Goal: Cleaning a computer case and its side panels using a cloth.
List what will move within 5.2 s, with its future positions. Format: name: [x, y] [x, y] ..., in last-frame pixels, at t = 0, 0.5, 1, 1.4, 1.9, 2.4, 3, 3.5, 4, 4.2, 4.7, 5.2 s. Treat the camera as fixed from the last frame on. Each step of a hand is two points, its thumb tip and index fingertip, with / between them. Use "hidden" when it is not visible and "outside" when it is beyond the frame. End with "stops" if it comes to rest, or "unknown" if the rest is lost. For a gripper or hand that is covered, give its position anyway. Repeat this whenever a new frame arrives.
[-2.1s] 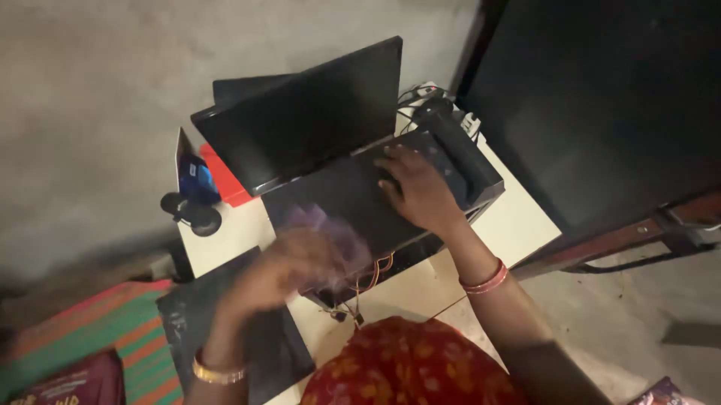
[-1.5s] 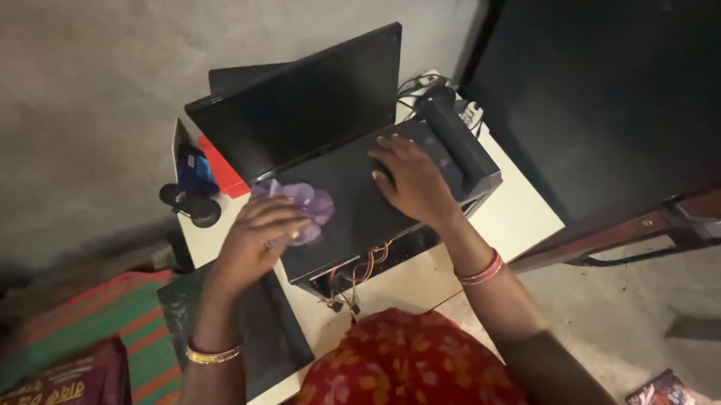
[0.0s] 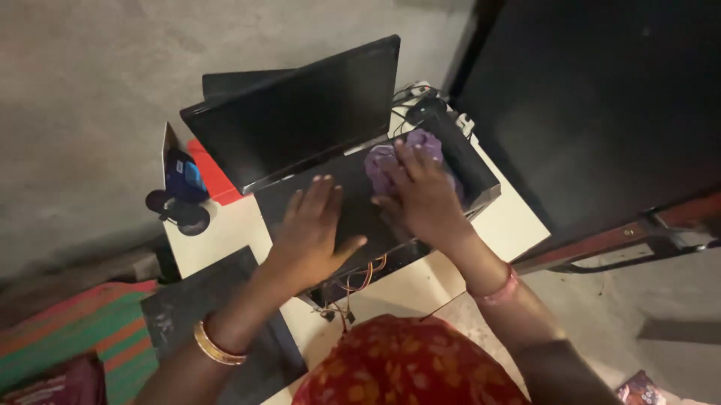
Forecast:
purple cloth: [403, 160] [415, 151] [394, 157] [360, 158] [371, 154] [437, 118] [439, 144] [456, 142] [381, 232] [433, 209] [488, 190] [497, 208]
left hand: [362, 243]/[344, 189] [361, 238]/[330, 194] [358, 234]/[329, 190] [355, 234]/[327, 192] [357, 236]/[328, 193] [356, 234]/[320, 189] [359, 236]/[323, 191] [359, 234]/[320, 192] [343, 230]/[317, 190] [287, 210]/[258, 174] [268, 209]/[266, 189] [270, 234]/[263, 211]
right hand: [380, 198]/[392, 160] [386, 163]/[409, 135] [395, 166]/[395, 145] [360, 164]/[350, 146] [361, 167]/[346, 155] [412, 135]/[402, 110] [447, 144]/[434, 124] [454, 167]/[440, 145] [383, 256]/[370, 242] [427, 245]/[406, 234] [479, 202]/[489, 174] [473, 224]/[488, 181]

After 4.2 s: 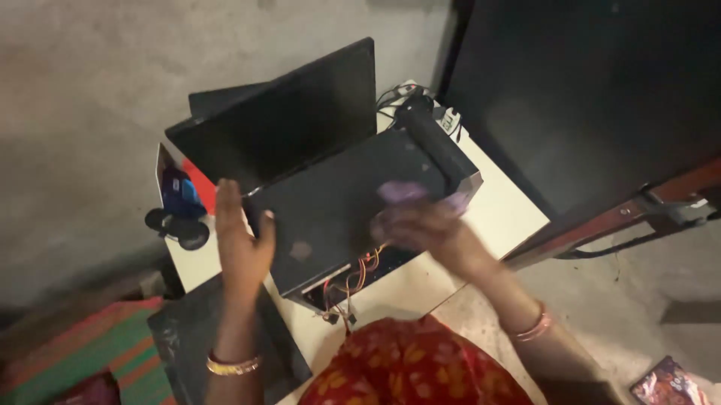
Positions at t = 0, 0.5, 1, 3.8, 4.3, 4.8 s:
purple cloth: [412, 202] [475, 181] [483, 198] [147, 312] [225, 283] [283, 261]
black computer case: [358, 214] [358, 215] [361, 224] outside outside outside
black vented side panel: [206, 324] [206, 324] [206, 324] [206, 324] [226, 321] [222, 331]
left hand: [273, 214]/[242, 181] [257, 214]/[254, 195] [260, 238]/[253, 217] unknown
right hand: [409, 239]/[387, 229] [468, 193]/[475, 165] [460, 216]/[472, 171] [110, 332]/[84, 308] [260, 259]/[246, 241] [278, 270]/[271, 260]

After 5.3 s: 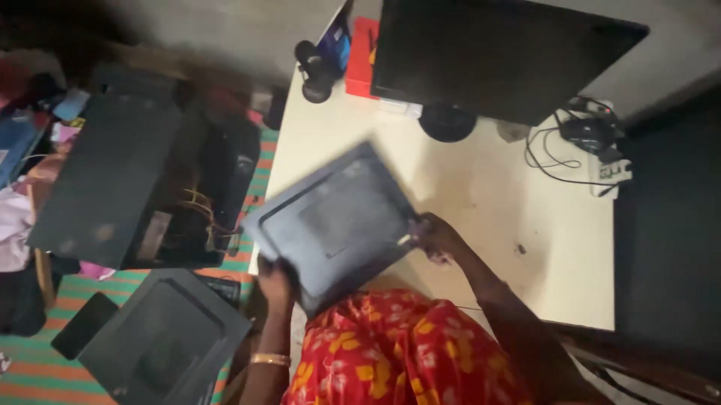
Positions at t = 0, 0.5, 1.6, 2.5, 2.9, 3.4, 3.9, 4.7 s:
purple cloth: [426, 239] [480, 295] [412, 218] [400, 209] [399, 219] [413, 222] [398, 207] [488, 222]
black vented side panel: [336, 225] [422, 231] [438, 228] stops
left hand: [281, 260]/[272, 253] [354, 213]/[349, 197] [392, 272]/[382, 244] [387, 267]/[388, 244] [388, 264]/[392, 255] [404, 264]/[408, 256] [405, 270]/[405, 266] [390, 252]/[395, 211]
right hand: [417, 242]/[414, 224] [469, 285]/[474, 275] [408, 232]/[401, 219] [402, 226]/[392, 215] [397, 226]/[383, 212] [394, 239]/[384, 230] [384, 215]/[375, 209] [477, 226]/[477, 217]

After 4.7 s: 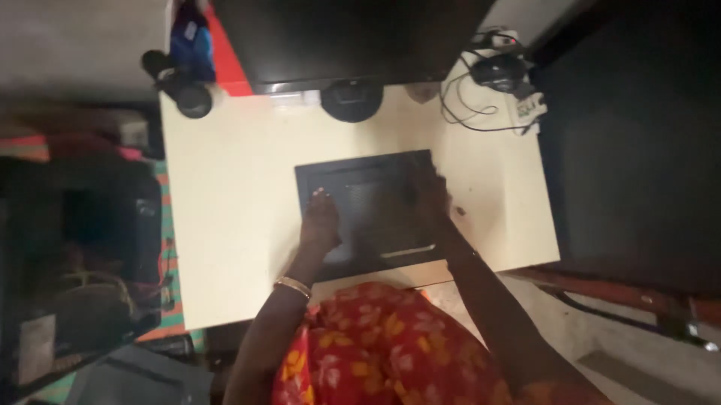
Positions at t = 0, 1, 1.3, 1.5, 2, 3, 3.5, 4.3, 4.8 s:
purple cloth: [424, 180] [383, 205] [344, 187] [364, 184] [336, 166] [329, 213] [375, 169] [428, 176] [424, 210]
left hand: [339, 238]/[331, 196] [355, 231]/[354, 198] [353, 209]/[358, 176] [358, 200]/[367, 177] [337, 177]/[350, 161] [334, 217]/[331, 204] [363, 227]/[353, 176] stops
right hand: [414, 188]/[413, 178] [390, 195]/[392, 183] [387, 224]/[390, 209] [385, 234]/[381, 215] [383, 233]/[383, 214] [388, 229]/[388, 217] [380, 175]/[369, 162] [425, 174]/[418, 159] [416, 227]/[414, 202]

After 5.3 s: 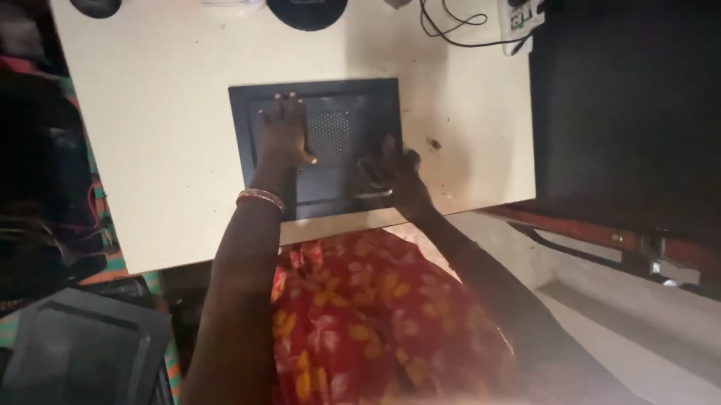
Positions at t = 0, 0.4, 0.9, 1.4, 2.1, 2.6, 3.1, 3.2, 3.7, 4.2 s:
purple cloth: [388, 163] [387, 176] [380, 172] [330, 132] [265, 176] [265, 173] [262, 93] [273, 101] [346, 101] [358, 82]
left hand: [312, 164]/[300, 100] [311, 167]/[299, 103] [309, 168]/[298, 105] [319, 162]/[312, 109] [253, 182]/[257, 167] [252, 170]/[263, 163] [257, 111]/[251, 96] [268, 119]/[269, 106] [316, 164]/[307, 121] [297, 159]/[293, 132]
right hand: [384, 169]/[366, 150] [393, 185]/[370, 167] [388, 178]/[385, 155] [340, 136]/[333, 110] [353, 164]/[356, 135] [353, 162]/[358, 130] [354, 160]/[356, 128] [354, 159]/[357, 126] [337, 120]/[335, 106] [343, 76]/[343, 76]

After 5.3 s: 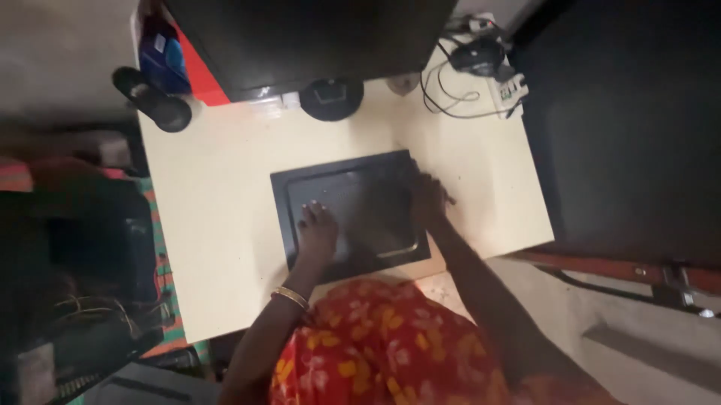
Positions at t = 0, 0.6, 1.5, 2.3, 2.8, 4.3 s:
purple cloth: [419, 180] [395, 188] [387, 211] [389, 218] [365, 234] [337, 229]
black vented side panel: [349, 217] [349, 217] [358, 206] [344, 203] stops
left hand: [326, 234]/[323, 209] [327, 230]/[322, 208] [331, 255]/[324, 219] [335, 239]/[318, 207] [329, 239]/[316, 208] [357, 246]/[351, 222]
right hand: [416, 190]/[408, 179] [395, 213]/[391, 198] [376, 244]/[365, 235] [390, 226]/[386, 207] [374, 243]/[364, 233] [383, 233]/[377, 220]

